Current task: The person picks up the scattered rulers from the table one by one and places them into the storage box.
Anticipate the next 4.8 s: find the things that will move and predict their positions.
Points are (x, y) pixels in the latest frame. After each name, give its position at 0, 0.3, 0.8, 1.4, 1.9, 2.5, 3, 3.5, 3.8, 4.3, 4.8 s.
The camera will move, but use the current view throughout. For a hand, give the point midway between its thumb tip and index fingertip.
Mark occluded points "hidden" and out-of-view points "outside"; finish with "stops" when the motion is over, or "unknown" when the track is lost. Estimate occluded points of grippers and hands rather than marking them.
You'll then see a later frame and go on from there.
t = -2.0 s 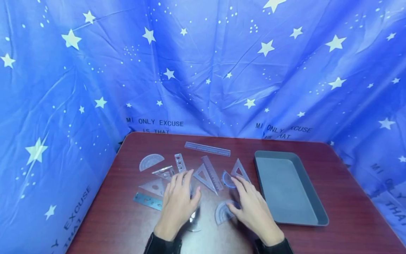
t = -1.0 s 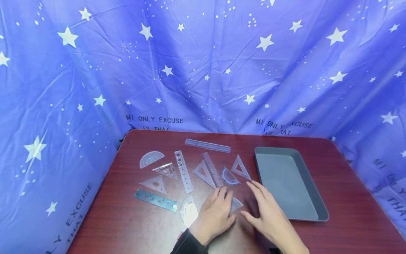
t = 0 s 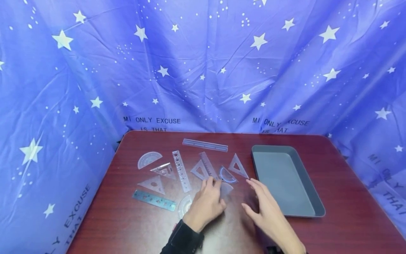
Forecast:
pale blue protractor: (224, 190) (226, 187) (232, 191) (248, 189) (274, 172) (277, 178) stops
clear protractor: (185, 207) (185, 207) (185, 207) (185, 207) (185, 207) (185, 207) (185, 207) hidden hidden hidden (199, 201)
left hand: (225, 191) (227, 186) (232, 193) (226, 195) (214, 203) (209, 205) (208, 205) (197, 201) (195, 202) (197, 204) (203, 206)
right hand: (248, 193) (236, 190) (232, 192) (254, 185) (281, 168) (286, 177) (288, 176) (286, 167) (274, 158) (250, 172) (240, 187)

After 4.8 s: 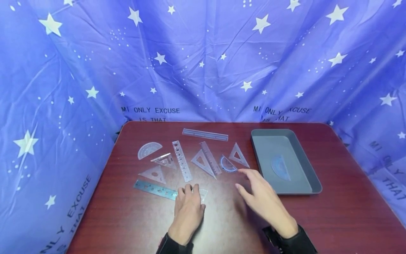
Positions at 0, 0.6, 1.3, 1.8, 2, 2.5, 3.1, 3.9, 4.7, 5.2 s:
clear protractor: (200, 195) (204, 195) (213, 185) (221, 185) (222, 181) (266, 146) (272, 149) stops
left hand: (204, 197) (206, 197) (216, 184) (222, 186) (223, 181) (219, 184) (219, 187) (218, 189) (219, 191) (216, 190)
right hand: (241, 177) (236, 181) (220, 182) (221, 183) (230, 174) (270, 137) (278, 145) (278, 143) (238, 154) (231, 168)

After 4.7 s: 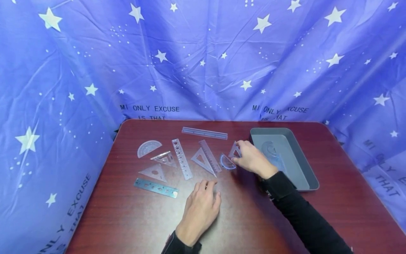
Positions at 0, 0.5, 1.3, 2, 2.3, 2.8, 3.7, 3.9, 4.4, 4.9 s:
small blue-edged protractor: (227, 163) (225, 162) (226, 160) (247, 146) (267, 137) (272, 147) hidden hidden (275, 150) (275, 150)
left hand: (220, 188) (216, 188) (210, 189) (207, 194) (205, 196) (202, 192) (191, 170) (179, 158) (155, 146) (154, 144)
right hand: (238, 152) (231, 166) (228, 166) (250, 153) (270, 138) (276, 150) (256, 137) (245, 145) (234, 171) (230, 183)

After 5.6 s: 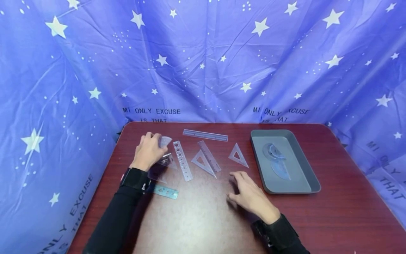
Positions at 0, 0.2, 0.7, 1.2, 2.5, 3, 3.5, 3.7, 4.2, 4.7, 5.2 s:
frosted white protractor: (164, 143) (175, 145) (208, 165) (220, 176) (245, 158) (272, 146) (276, 152) stops
teal ruler: (163, 191) (163, 191) (163, 191) (163, 191) (163, 191) (163, 191) (163, 191) (163, 191) (163, 191) (163, 191) (156, 185)
left hand: (165, 142) (176, 144) (210, 164) (222, 176) (218, 175) (214, 182) (212, 183) (212, 183) (205, 185) (175, 189) (168, 191)
right hand: (233, 185) (233, 180) (226, 170) (224, 175) (255, 149) (280, 138) (282, 146) (283, 146) (274, 136) (242, 165) (233, 181)

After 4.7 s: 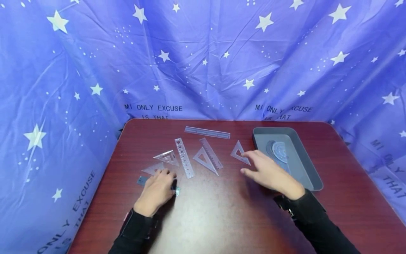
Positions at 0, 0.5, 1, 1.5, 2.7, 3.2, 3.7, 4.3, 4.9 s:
teal ruler: (159, 186) (160, 185) (173, 183) (201, 173) (236, 168) (266, 144) (274, 149) (271, 154) (272, 151)
left hand: (177, 187) (170, 189) (176, 185) (206, 174) (218, 178) (216, 183) (216, 185) (216, 185) (208, 184)
right hand: (245, 163) (235, 179) (230, 182) (215, 178) (242, 161) (275, 134) (282, 140) (278, 149) (275, 146)

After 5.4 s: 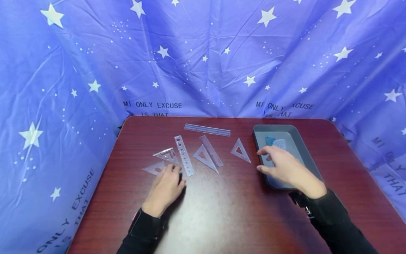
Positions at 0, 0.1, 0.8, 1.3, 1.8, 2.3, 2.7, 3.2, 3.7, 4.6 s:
clear set square with round hole: (157, 169) (157, 169) (161, 171) (165, 172) (169, 173) (191, 180) (216, 188) (225, 187) (233, 179) (274, 142)
left hand: (185, 176) (178, 174) (170, 173) (170, 174) (172, 173) (196, 178) (220, 187) (227, 184) (228, 182) (219, 189)
right hand: (260, 162) (258, 168) (248, 190) (246, 191) (247, 191) (236, 183) (225, 180) (226, 183) (240, 174) (281, 139)

